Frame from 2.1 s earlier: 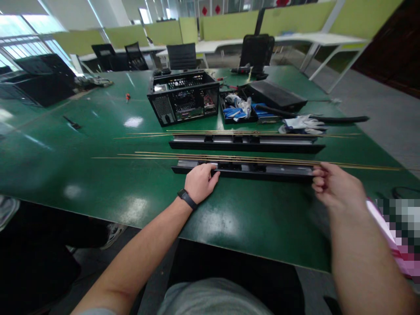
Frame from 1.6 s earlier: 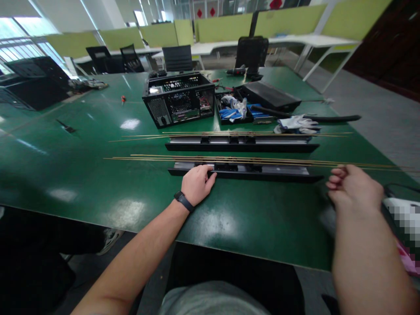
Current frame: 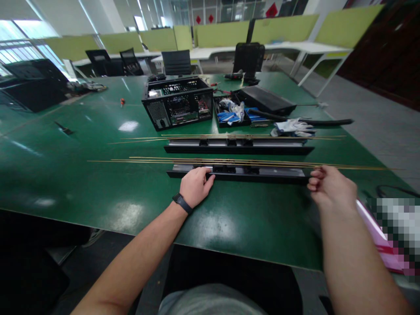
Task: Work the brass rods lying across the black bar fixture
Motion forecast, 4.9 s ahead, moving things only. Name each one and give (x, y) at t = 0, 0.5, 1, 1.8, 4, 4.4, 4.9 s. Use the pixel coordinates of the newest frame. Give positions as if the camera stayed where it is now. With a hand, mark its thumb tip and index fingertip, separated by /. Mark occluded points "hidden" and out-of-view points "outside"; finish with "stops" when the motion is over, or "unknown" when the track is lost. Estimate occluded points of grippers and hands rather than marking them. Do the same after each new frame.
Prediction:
long thin brass rod: (247, 164) (249, 164) (249, 164) (249, 164) (266, 165) (239, 165) (228, 164)

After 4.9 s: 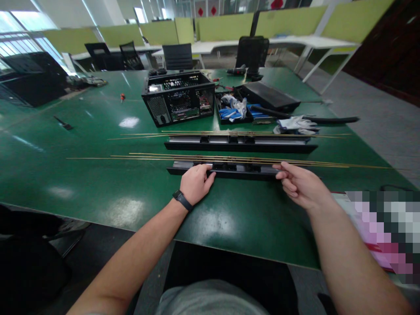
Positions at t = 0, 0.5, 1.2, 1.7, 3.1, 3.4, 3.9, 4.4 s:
long thin brass rod: (228, 162) (242, 163) (258, 164) hidden (238, 163) (239, 162) (238, 163) hidden
right hand: (281, 164)/(275, 166) (314, 165)/(317, 167) (331, 170)/(334, 170) unknown

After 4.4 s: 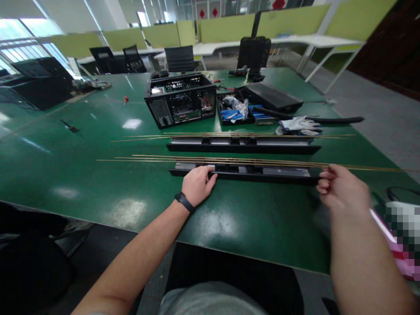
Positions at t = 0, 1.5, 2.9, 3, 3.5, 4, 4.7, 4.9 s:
long thin brass rod: hidden (244, 163) (263, 164) (262, 164) (257, 163) (243, 164) stops

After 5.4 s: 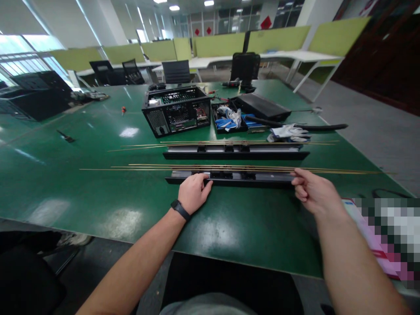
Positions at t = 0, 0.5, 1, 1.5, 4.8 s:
long thin brass rod: (236, 171) (233, 170) (253, 170) (252, 170) (266, 170)
right hand: (294, 169)/(294, 171) (294, 168)/(295, 171) (323, 171)/(327, 174) (323, 173)/(325, 172) (325, 174)/(329, 172)

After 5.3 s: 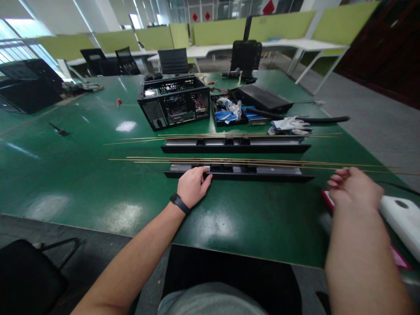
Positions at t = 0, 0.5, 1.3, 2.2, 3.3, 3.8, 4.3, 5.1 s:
long thin brass rod: (265, 164) (263, 163) (235, 163) (225, 164) (223, 164) (242, 164) (243, 164) (221, 164)

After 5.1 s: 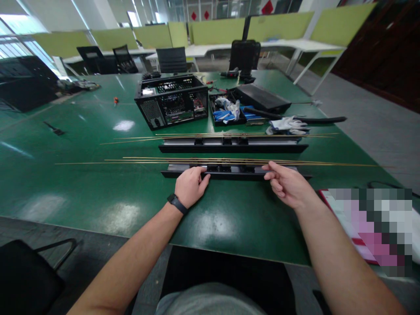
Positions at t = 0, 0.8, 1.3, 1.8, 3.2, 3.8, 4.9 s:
long thin brass rod: (219, 164) (244, 164) (237, 164) (220, 165) (244, 163) (228, 162) (222, 164)
right hand: (269, 162)/(265, 167) (327, 168)/(330, 166) (313, 164)/(312, 165) (263, 165)/(260, 167) (324, 168)/(329, 167) (302, 164)/(302, 164) (291, 163)/(290, 165)

